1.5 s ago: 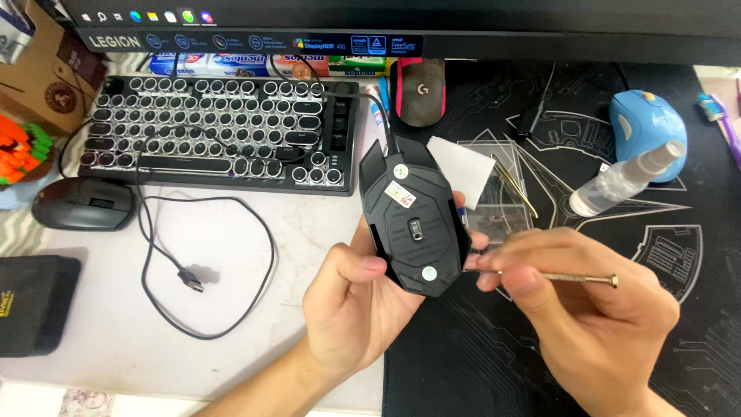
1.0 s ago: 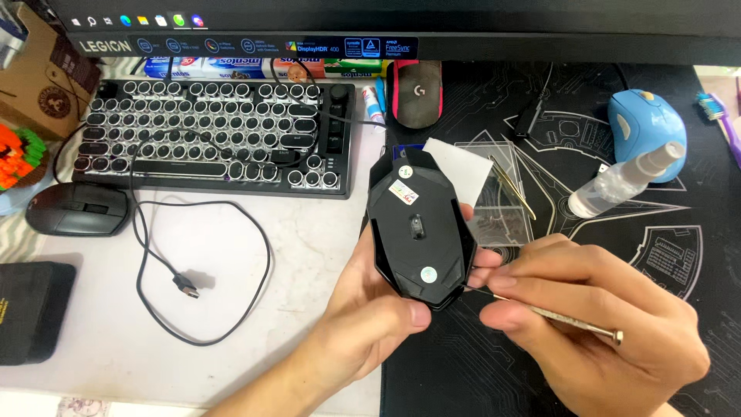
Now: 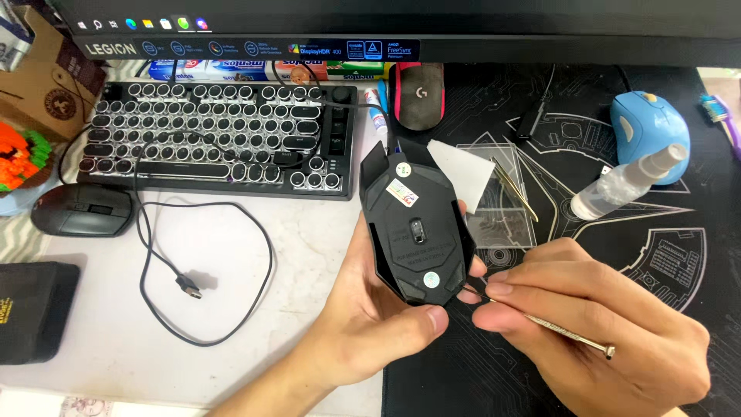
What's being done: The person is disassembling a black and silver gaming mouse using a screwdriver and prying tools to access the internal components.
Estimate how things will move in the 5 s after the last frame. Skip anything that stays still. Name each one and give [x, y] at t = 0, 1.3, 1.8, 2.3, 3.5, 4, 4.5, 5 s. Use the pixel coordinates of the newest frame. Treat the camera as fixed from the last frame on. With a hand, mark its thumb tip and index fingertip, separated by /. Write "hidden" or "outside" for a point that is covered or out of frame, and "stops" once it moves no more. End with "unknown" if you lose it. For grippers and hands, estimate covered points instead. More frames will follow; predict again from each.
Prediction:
black and silver wired gaming mouse: [416, 225] [408, 219] [408, 228] [402, 233] [442, 260] [452, 239] [465, 231] [466, 235]
thin metal precision screwdriver: [542, 322] [522, 315] [537, 315] [521, 306] hidden hidden hidden hidden
left hand: [447, 314]/[437, 208] [441, 303]/[414, 216] [441, 325]/[437, 217] [436, 320]/[457, 223] [463, 321]/[445, 204] [462, 289]/[434, 182] [484, 299]/[441, 188] [501, 320]/[430, 192]
right hand: [472, 306]/[505, 291] [466, 292]/[482, 292] [482, 293]/[495, 286] [471, 314]/[477, 320] [521, 245]/[514, 237] [462, 282]/[482, 202] [512, 250]/[469, 197] [511, 236]/[452, 218]

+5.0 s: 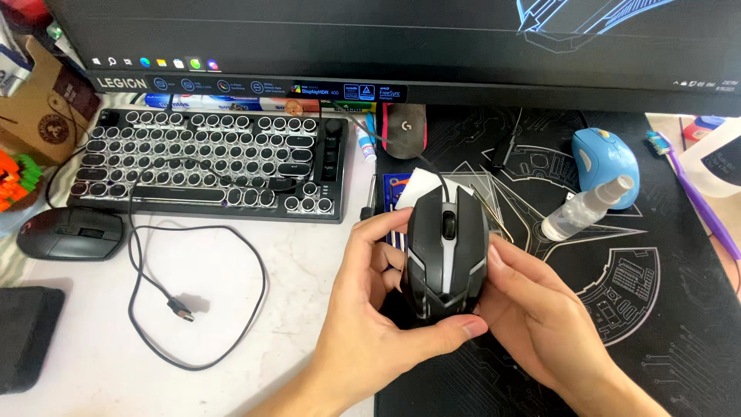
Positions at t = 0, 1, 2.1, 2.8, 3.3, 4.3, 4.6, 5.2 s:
black and silver wired gaming mouse: [447, 253] [458, 244] [456, 267] [435, 252] [428, 278] [439, 268] [439, 268] [429, 269]
thin metal precision screwdriver: hidden hidden hidden [481, 242] [478, 258] hidden hidden hidden
left hand: [480, 329]/[415, 214] [449, 294]/[427, 212] [489, 347]/[421, 210] [446, 285]/[410, 240] [456, 310]/[423, 240] [458, 305]/[413, 265] [460, 308]/[408, 274] [457, 304]/[400, 260]
right hand: [486, 253]/[434, 238] [523, 235]/[475, 194] [474, 289]/[445, 212] [482, 296]/[466, 192] [457, 293]/[443, 238] [448, 323]/[456, 237] [447, 322]/[458, 237] [465, 310]/[461, 237]

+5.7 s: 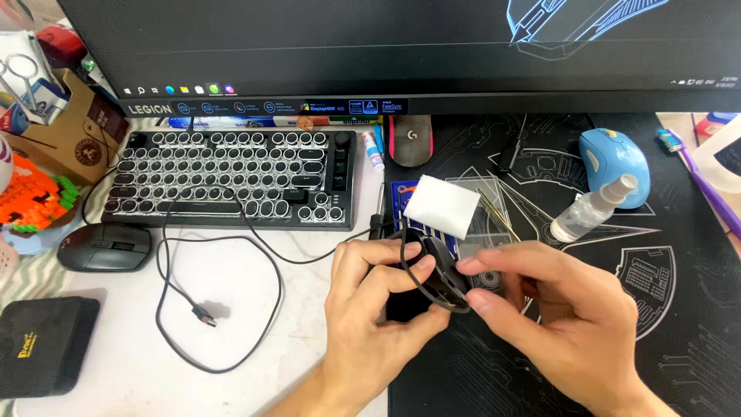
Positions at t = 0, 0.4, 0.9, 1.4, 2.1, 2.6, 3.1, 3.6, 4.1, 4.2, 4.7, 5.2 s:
black and silver wired gaming mouse: [435, 273] [440, 278] [444, 274] [441, 269] [449, 273] [453, 274] [439, 272] [435, 275] [432, 277] [433, 274] [430, 263] [441, 272]
left hand: [446, 291]/[427, 268] [455, 303]/[429, 276] [442, 303]/[426, 288] [457, 308]/[408, 268] [468, 311]/[419, 266] [471, 314]/[419, 258] [441, 296]/[392, 260] [411, 279]/[404, 238] [410, 283]/[407, 237] [405, 278]/[407, 240] [391, 263]/[416, 239] [397, 265]/[466, 256]
right hand: [472, 296]/[479, 268] [469, 302]/[500, 287] [462, 313]/[492, 295] [457, 313]/[486, 271] [474, 301]/[497, 271] [468, 305]/[506, 268] [502, 281]/[505, 223] [479, 322]/[495, 235] [474, 333]/[496, 240] [475, 328]/[501, 232] [486, 311]/[508, 221] [501, 308]/[520, 231]

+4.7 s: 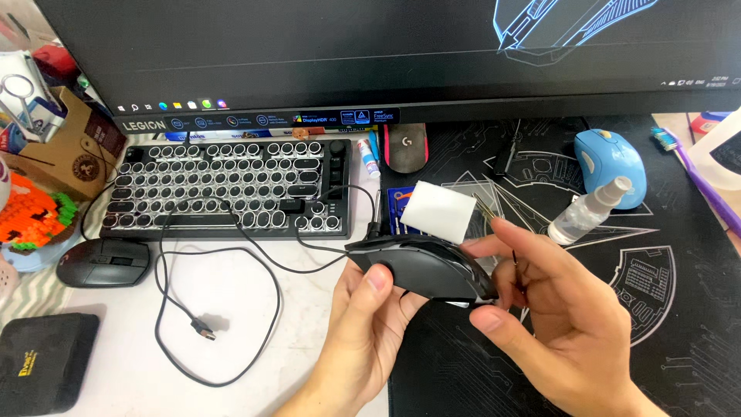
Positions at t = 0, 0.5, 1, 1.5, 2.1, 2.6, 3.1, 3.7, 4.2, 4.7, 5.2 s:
black and silver wired gaming mouse: [424, 268] [435, 277] [438, 293] [436, 279] [424, 263] [426, 268] [435, 276] [429, 273] [424, 267] [422, 265] [411, 260]
thin metal precision screwdriver: [516, 269] hidden hidden hidden [516, 257] [526, 271] [533, 275] hidden hidden hidden hidden
left hand: [384, 269]/[410, 244] [391, 271]/[461, 260] [390, 278]/[461, 274] [390, 269]/[445, 264] [396, 262]/[431, 254] [418, 280]/[423, 236] [442, 303]/[432, 241] [438, 295]/[434, 239] [429, 288]/[433, 238] [428, 285]/[429, 236] [416, 280]/[426, 233]
right hand: [480, 314]/[500, 224] [495, 311]/[512, 233] [496, 310]/[495, 263] [488, 273]/[482, 249] [501, 253]/[493, 242] [502, 251]/[492, 238] [517, 253]/[502, 246] [526, 250]/[504, 249] [524, 254]/[501, 253] [515, 255]/[496, 248] [508, 258]/[489, 254]

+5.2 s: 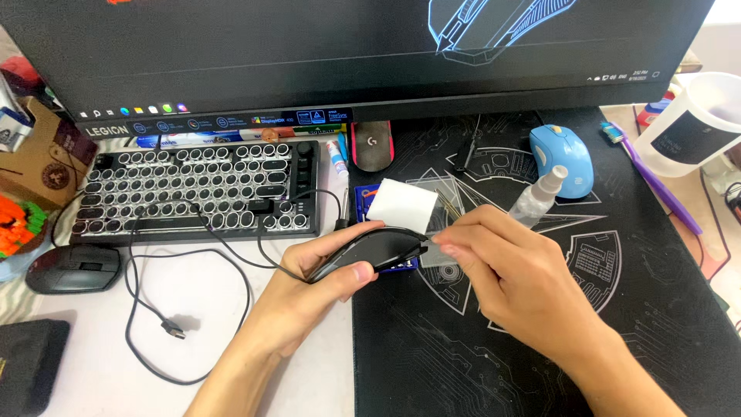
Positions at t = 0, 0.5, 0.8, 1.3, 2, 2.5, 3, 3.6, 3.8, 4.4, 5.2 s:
black and silver wired gaming mouse: [369, 253] [363, 255] [361, 253] [378, 253] [378, 259] [378, 266] [360, 233] [387, 245] [398, 247] [357, 275] [361, 282]
thin metal precision screwdriver: hidden hidden hidden hidden hidden hidden [455, 269] hidden hidden hidden [432, 291]
left hand: [372, 271]/[384, 227] [367, 285]/[377, 223] [367, 281]/[376, 223] [361, 255]/[389, 248] [383, 281]/[389, 232] [383, 286]/[393, 245] [345, 257]/[349, 209] [344, 232]/[421, 244] [348, 229]/[428, 294] [402, 290]/[361, 234] [407, 292]/[366, 241]
right hand: [453, 245]/[437, 243] [452, 250]/[419, 229] [447, 250]/[418, 228] [446, 240]/[439, 233] [453, 245]/[441, 237] [454, 260]/[445, 264] [436, 251]/[426, 229] [399, 288]/[419, 209] [417, 260]/[421, 218] [416, 278]/[400, 222] [410, 275]/[401, 268]

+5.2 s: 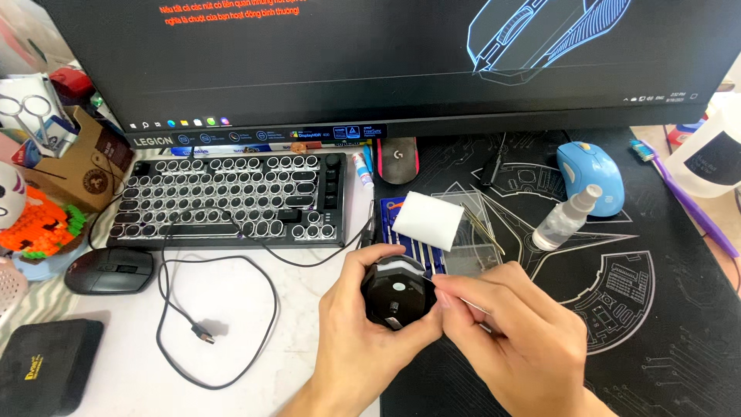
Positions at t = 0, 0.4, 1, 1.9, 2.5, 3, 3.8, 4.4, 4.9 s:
black and silver wired gaming mouse: [397, 293] [408, 299] [403, 296] [408, 296] [385, 290] [395, 301] [399, 303] [390, 302] [385, 313]
thin metal precision screwdriver: [472, 306] [473, 315] [477, 311] [492, 302] [482, 310] [474, 320] [483, 305] [466, 324] [468, 327]
left hand: [443, 305]/[402, 252] [456, 316]/[407, 259] [431, 312]/[402, 257] [426, 315]/[410, 256] [435, 313]/[399, 257] [449, 320]/[404, 262] [444, 328]/[406, 263] [449, 318]/[385, 272] [441, 327]/[380, 280]
right hand: [449, 288]/[440, 281] [449, 288]/[443, 280] [455, 291]/[441, 282] [462, 293]/[449, 287] [462, 293]/[446, 292] [456, 299]/[439, 295] [462, 296]/[447, 294] [442, 311]/[432, 298] [443, 318]/[433, 306]

